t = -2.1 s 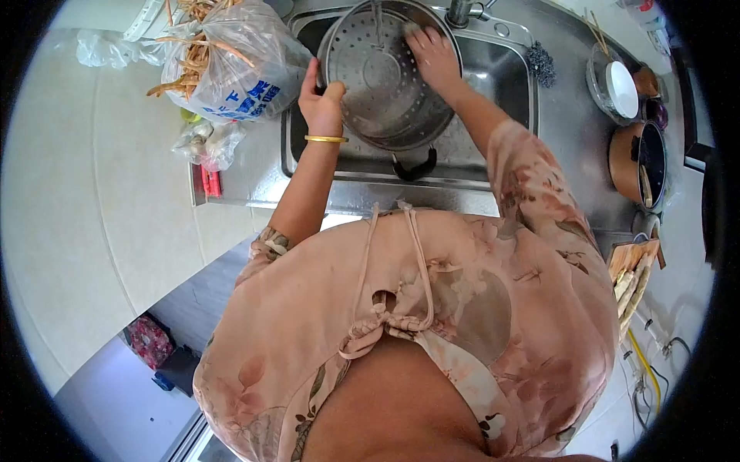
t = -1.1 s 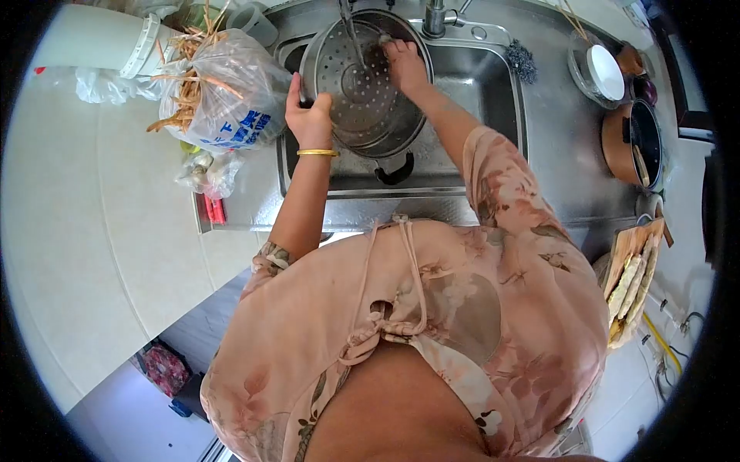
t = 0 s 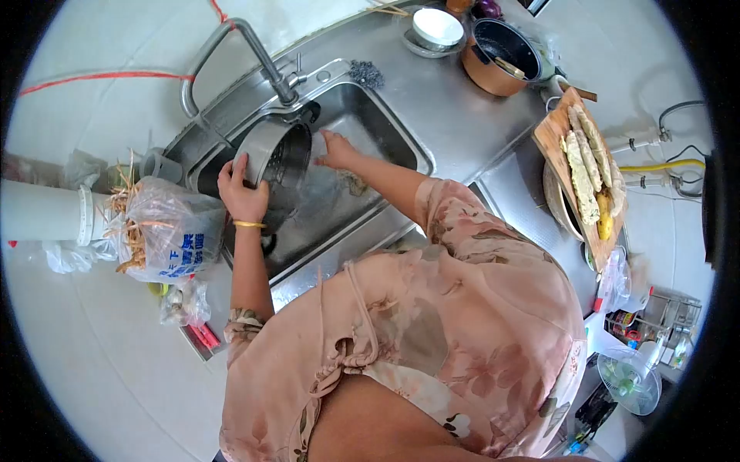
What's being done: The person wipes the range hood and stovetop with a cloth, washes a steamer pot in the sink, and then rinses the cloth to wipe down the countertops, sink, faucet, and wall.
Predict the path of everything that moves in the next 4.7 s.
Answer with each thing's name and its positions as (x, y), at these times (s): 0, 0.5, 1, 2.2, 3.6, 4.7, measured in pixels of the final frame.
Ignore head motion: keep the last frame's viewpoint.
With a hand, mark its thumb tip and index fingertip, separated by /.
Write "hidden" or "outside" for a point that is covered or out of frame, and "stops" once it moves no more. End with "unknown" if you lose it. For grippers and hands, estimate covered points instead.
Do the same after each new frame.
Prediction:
perforated steel steamer pot: (275, 165) (305, 141) outside (519, 28) (488, 31) (488, 31)
off-white dishcloth: (354, 181) (354, 181) (354, 181) hidden (288, 161) (254, 154)
left hand: (257, 182)/(242, 156) (281, 199)/(270, 159) outside (494, 43)/(486, 46) (252, 187)/(268, 179) (224, 170)/(232, 168)
right hand: (319, 157)/(319, 132) (344, 103)/(339, 86) (479, 15)/outside (565, 59)/(562, 57) (269, 148)/(264, 155) (243, 119)/(244, 129)

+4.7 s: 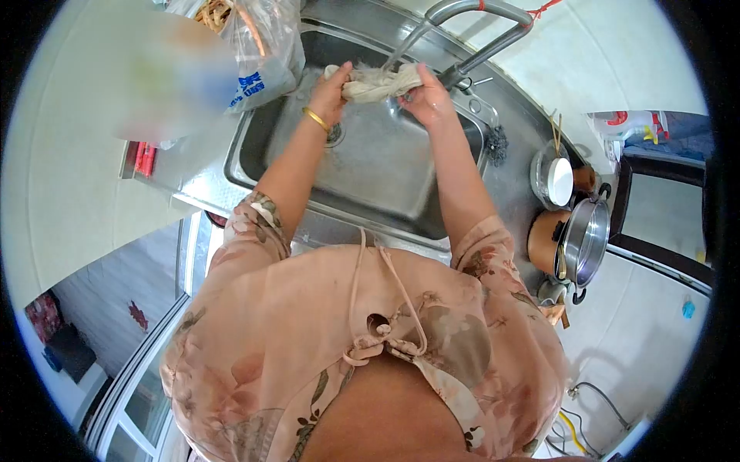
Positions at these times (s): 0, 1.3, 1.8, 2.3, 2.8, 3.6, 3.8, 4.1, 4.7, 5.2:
off-white dishcloth: (375, 83) (397, 99) (371, 102) (371, 84) (362, 71) (382, 72) (387, 72) (394, 73) (379, 76) (405, 103)
left hand: (350, 67)/(354, 73) (354, 60)/(373, 66) (354, 59)/(368, 72) (339, 63)/(353, 69) (354, 59)/(366, 67) (355, 58)/(370, 64) (369, 56)/(367, 60) (388, 58)/(397, 63) (360, 65)/(378, 71) (376, 80)/(385, 94)
right hand: (419, 62)/(406, 66) (359, 77)/(363, 72) (368, 64)/(376, 63) (391, 61)/(376, 63) (352, 84)/(361, 74) (364, 65)/(364, 71) (378, 62)/(376, 70) (449, 69)/(490, 82) (371, 87)/(394, 66) (396, 81)/(390, 90)

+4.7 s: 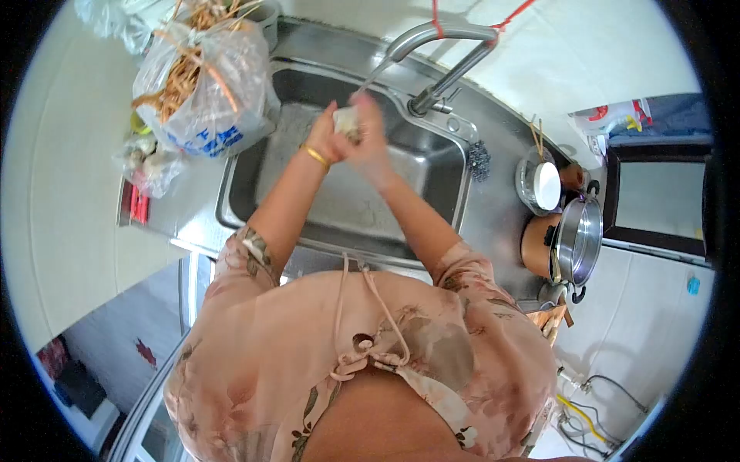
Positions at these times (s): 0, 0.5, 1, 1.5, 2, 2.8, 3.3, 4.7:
off-white dishcloth: (347, 122) (363, 141) (417, 156) (597, 40) (606, 50) outside outside outside
left hand: (334, 103)/(351, 106) (350, 116)/(361, 128) (372, 138)/(366, 134) (306, 199)/(305, 200) (314, 188)/(312, 189) (327, 60)/(328, 57) (445, 3)/outside outside
right hand: (344, 127)/(365, 102) (369, 115)/(365, 125) (457, 152)/(443, 142) (537, 14)/(550, 1) (582, 29)/(608, 37) outside outside outside

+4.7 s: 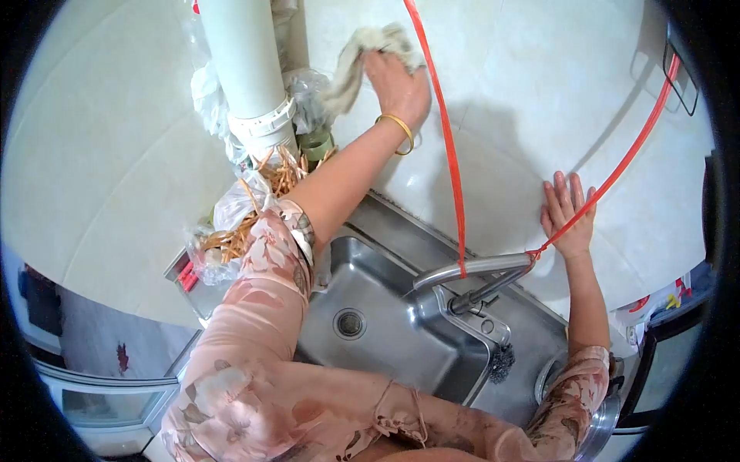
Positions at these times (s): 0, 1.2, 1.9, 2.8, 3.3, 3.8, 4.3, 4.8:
off-white dishcloth: (370, 58) (395, 200) (415, 236) (364, 352) (231, 306) (210, 308) (355, 444) outside
left hand: (407, 57)/(380, 36) (414, 203)/(409, 185) (423, 261)/(419, 250) (355, 344)/(364, 339) (226, 302)/(229, 288) (216, 268)/(221, 256) (223, 328)/(223, 311) (308, 402)/(315, 382)
right hand: (552, 204)/(549, 182) (550, 209)/(551, 183) (545, 204)/(547, 181) (378, 347)/(385, 330) (235, 312)/(236, 293) (201, 315)/(197, 298) (329, 435)/(353, 421) outside/(422, 460)

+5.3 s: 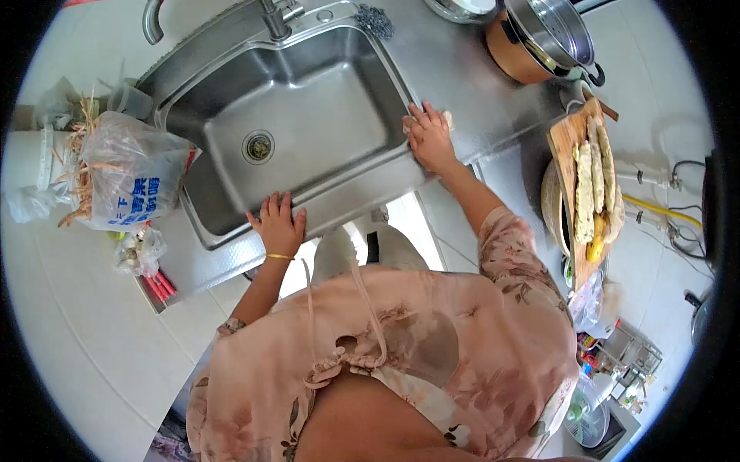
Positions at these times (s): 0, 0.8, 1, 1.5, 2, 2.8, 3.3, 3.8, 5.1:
off-white dishcloth: (432, 122) (437, 72) (423, 31) (374, 6) outside outside outside (244, 61) (233, 35)
steel wool scrubber: (373, 21) (354, 42) (319, 81) (277, 111) stops
left hand: (302, 211)/(286, 194) (377, 56)/(352, 25) (381, 58)/(365, 39) (286, 118)/(265, 104) (294, 118)/(274, 106) (305, 143)/(291, 135) (248, 190)/(235, 180) (205, 230)/(179, 217) (207, 229)/(181, 217)
right hand: (407, 134)/(405, 117) (416, 72)/(430, 55) (399, 34)/(408, 18) (353, 17)/(349, 1) outside outside (316, 4)/outside (253, 56)/(240, 46) (226, 41)/(227, 31)

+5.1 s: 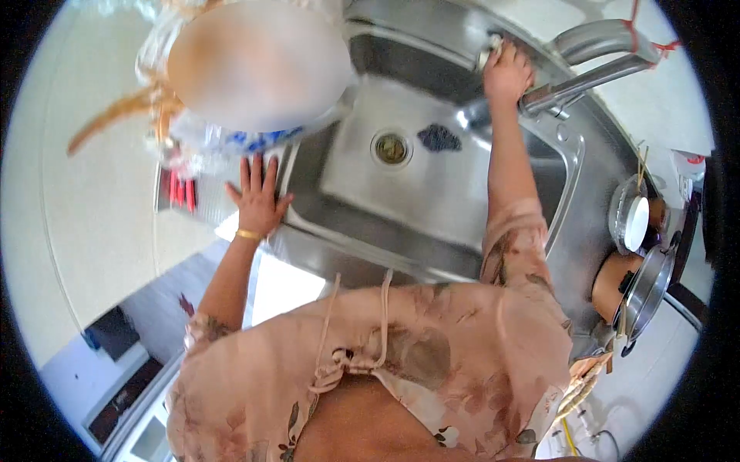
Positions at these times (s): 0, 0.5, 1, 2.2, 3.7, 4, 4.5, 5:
off-white dishcloth: (497, 54) (327, 137) (360, 252) (553, 341) (547, 254) (555, 204) (496, 237) (535, 235)
left hand: (289, 196)/(271, 159) (290, 192)/(271, 159) (295, 198)/(273, 159) (285, 181)/(267, 142) unknown
right hand: (487, 50)/(496, 42) (335, 116)/(332, 112) (371, 263)/(369, 251) (550, 343)/(557, 339) (543, 259)/(552, 247) (542, 211)/(547, 201) (512, 238)/(520, 222) (552, 260)/(558, 232)

